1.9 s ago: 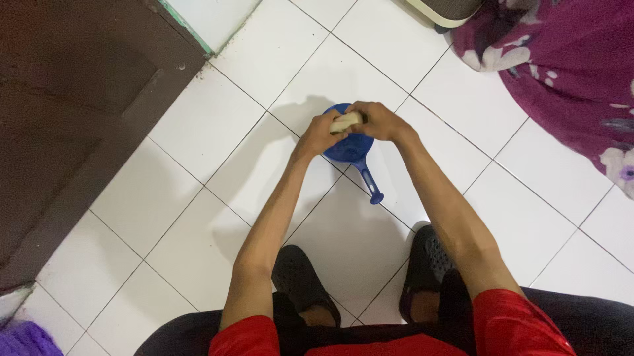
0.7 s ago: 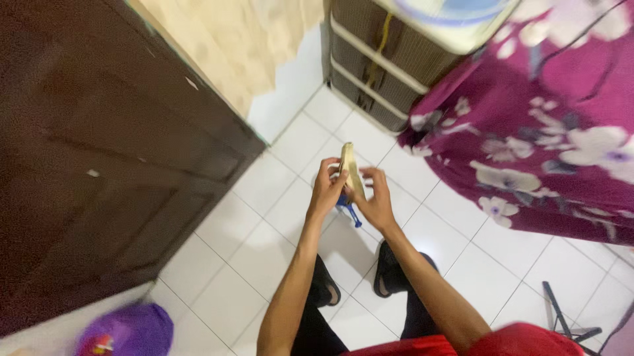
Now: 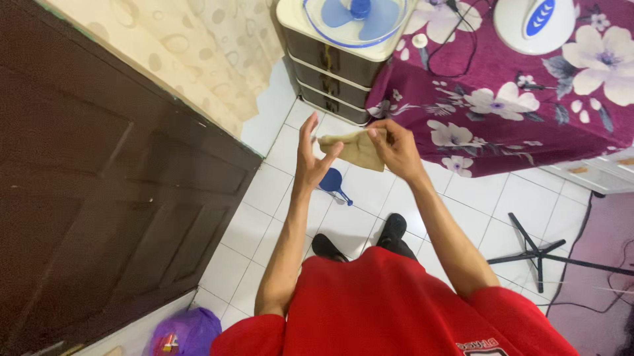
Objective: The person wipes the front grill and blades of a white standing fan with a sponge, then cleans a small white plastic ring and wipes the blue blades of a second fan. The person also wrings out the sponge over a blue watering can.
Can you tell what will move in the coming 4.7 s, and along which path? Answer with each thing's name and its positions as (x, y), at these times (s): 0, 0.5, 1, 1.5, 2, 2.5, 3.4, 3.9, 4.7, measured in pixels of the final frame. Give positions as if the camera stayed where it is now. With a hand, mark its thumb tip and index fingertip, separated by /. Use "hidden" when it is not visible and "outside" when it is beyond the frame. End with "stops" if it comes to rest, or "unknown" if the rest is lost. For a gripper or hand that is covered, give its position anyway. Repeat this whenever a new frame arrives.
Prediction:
pale yellow sponge cloth: (356, 149) (407, 147) (471, 109) (493, 34) outside outside outside outside outside
left hand: (341, 147)/(317, 116) (433, 147)/(423, 140) (496, 107)/(486, 101) outside outside outside outside outside outside
right hand: (371, 131)/(370, 129) (449, 144)/(448, 117) (557, 90)/(554, 90) (585, 2)/outside outside outside outside outside outside

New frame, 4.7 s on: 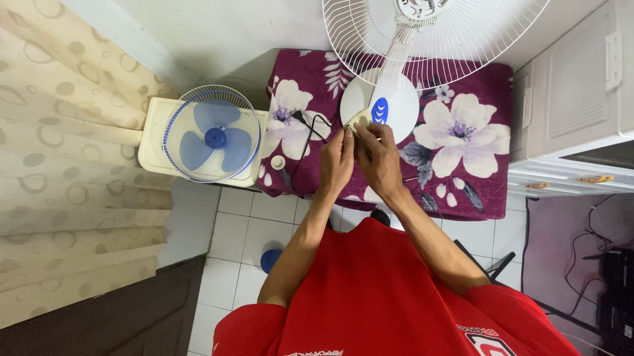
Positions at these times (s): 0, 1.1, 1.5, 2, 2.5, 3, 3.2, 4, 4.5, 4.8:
pale yellow sponge cloth: (359, 122) (358, 156) (350, 159) (338, 160) (351, 162) (351, 162) (351, 162) (351, 162) (351, 167) (359, 169)
blue three-blade fan propeller: (215, 137) (215, 137) (215, 137) (215, 137) (215, 137) (209, 146) (203, 134) (281, 119) (301, 125) (307, 135)
left hand: (350, 132)/(357, 132) (343, 151)/(336, 146) (339, 158)/(340, 151) (307, 160)/(303, 155) (213, 173)/(204, 168) (200, 168)/(183, 164) (190, 156)/(166, 153) (275, 153)/(244, 147) (275, 152)/(252, 143) (273, 154)/(254, 143)
right hand: (357, 144)/(356, 124) (362, 148)/(363, 147) (356, 156)/(359, 148) (326, 156)/(326, 150) (248, 156)/(247, 147) (239, 147)/(239, 138) (239, 143)/(239, 136) (298, 162)/(305, 156) (360, 159)/(360, 150) (356, 158)/(358, 150)

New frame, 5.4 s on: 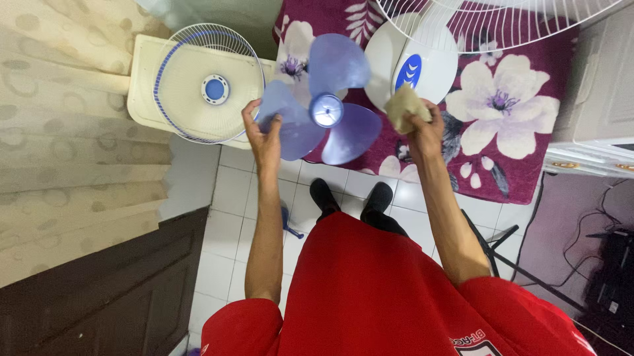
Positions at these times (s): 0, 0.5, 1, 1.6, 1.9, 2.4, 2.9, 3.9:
pale yellow sponge cloth: (406, 107) (382, 87) (308, 124) (330, 104) (394, 79) (411, 96) (413, 109) (398, 77)
blue three-blade fan propeller: (326, 110) (350, 117) (340, 116) (345, 170) (337, 157) (331, 148) (323, 137) (322, 154)
left hand: (279, 116)/(260, 100) (300, 115)/(286, 91) (265, 124)/(258, 102) (308, 122)/(303, 97) (288, 149)/(249, 118) (308, 134)/(275, 107) (341, 163)/(305, 106) (335, 182)/(317, 115)
right hand: (409, 117)/(418, 102) (381, 114)/(392, 76) (318, 169)/(291, 144) (334, 128)/(309, 94) (380, 92)/(384, 68) (398, 102)/(403, 83) (399, 116)/(408, 96) (410, 109)/(394, 74)

